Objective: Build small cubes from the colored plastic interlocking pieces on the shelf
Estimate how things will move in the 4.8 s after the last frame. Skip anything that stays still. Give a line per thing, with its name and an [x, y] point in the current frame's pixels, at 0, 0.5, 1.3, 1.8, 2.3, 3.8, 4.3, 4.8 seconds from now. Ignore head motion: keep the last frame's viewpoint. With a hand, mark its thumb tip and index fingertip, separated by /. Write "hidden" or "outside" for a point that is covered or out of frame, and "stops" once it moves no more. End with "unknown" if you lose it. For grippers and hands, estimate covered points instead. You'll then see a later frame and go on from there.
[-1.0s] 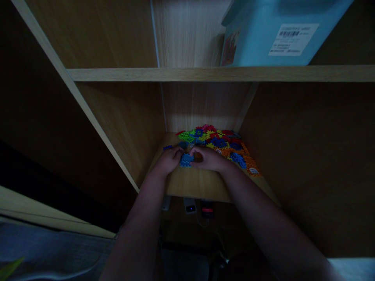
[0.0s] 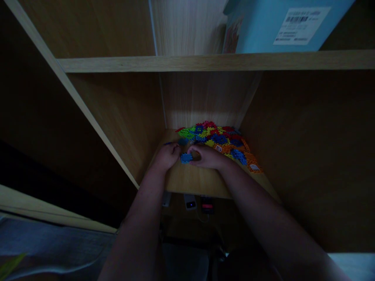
left hand: [179, 147]/[181, 154] [180, 156]/[182, 155] [181, 158]/[183, 157] [179, 155]/[181, 154] stops

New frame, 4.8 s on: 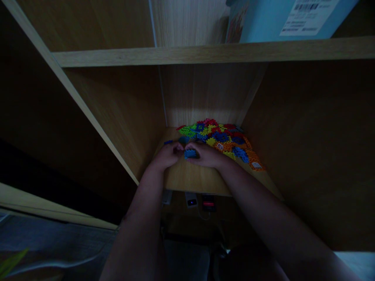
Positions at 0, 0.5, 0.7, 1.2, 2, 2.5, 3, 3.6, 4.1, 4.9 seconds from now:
left hand: [181, 153]/[184, 152] [176, 149]/[178, 148] [175, 148]/[176, 148] [181, 152]/[184, 143] [177, 155]/[183, 144] [179, 155]/[183, 143] [175, 154]/[182, 142] [177, 146]/[183, 143] [180, 146]/[184, 145] [181, 146]/[184, 145]
right hand: [189, 159]/[185, 151] [202, 144]/[196, 145] [203, 146]/[197, 149] [203, 147]/[198, 149] [204, 146]/[198, 144] [203, 145]/[200, 143] [203, 146]/[201, 142] [195, 156]/[194, 149] [194, 158]/[193, 151] [194, 159]/[194, 153]

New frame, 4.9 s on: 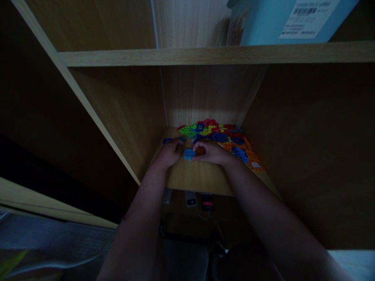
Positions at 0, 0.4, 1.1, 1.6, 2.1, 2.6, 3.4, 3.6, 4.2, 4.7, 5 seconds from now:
left hand: [181, 146]/[185, 145] [181, 146]/[184, 145] [178, 148]/[184, 143] [177, 152]/[183, 143] [176, 154]/[183, 143] [178, 150]/[183, 143] [180, 148]/[184, 144] [180, 148]/[184, 144] [176, 151]/[182, 142] [179, 149]/[181, 148] [179, 149]/[179, 149]

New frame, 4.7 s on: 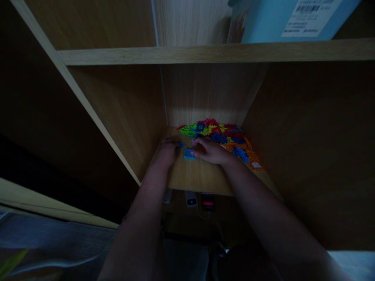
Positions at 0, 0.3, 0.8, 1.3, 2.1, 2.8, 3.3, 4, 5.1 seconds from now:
light blue square interlocking piece: [181, 144] [178, 146] [182, 141] [186, 134] [192, 139] [189, 139] [190, 143] [191, 148] [190, 151]
left hand: [179, 149]/[181, 148] [179, 149]/[180, 149] [179, 147]/[180, 146] [186, 141]/[187, 141] [193, 148]/[190, 132] [189, 147]/[187, 135] [191, 150]/[190, 141] [188, 154]/[190, 143] [187, 161]/[190, 145]
right hand: [191, 154]/[192, 147] [192, 152]/[194, 146] [193, 150]/[194, 146] [195, 141]/[195, 137] [195, 139]/[198, 137] [194, 147]/[197, 136] [194, 151]/[197, 139] [194, 155]/[196, 143] [193, 158]/[194, 148]

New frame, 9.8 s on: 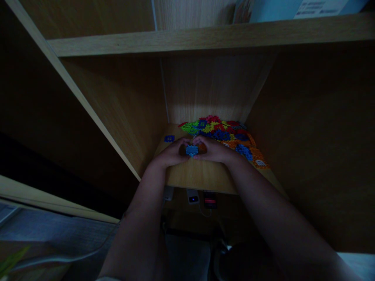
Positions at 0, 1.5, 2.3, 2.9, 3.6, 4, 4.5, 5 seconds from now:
light blue square interlocking piece: hidden hidden hidden [205, 124] [187, 139] [190, 144] [192, 148] [192, 149]
left hand: [191, 158]/[193, 144] [189, 145]/[188, 139] [185, 140]/[186, 139] [184, 138]/[185, 140] [184, 136]/[182, 143] [183, 134]/[182, 137] [192, 159]/[190, 141] [191, 157]/[191, 141]
right hand: [195, 158]/[193, 145] [200, 135]/[196, 136] [196, 137]/[194, 131] [207, 128]/[209, 125] [190, 146]/[191, 142] [193, 150]/[196, 145] [195, 154]/[198, 149] [196, 155]/[198, 150]

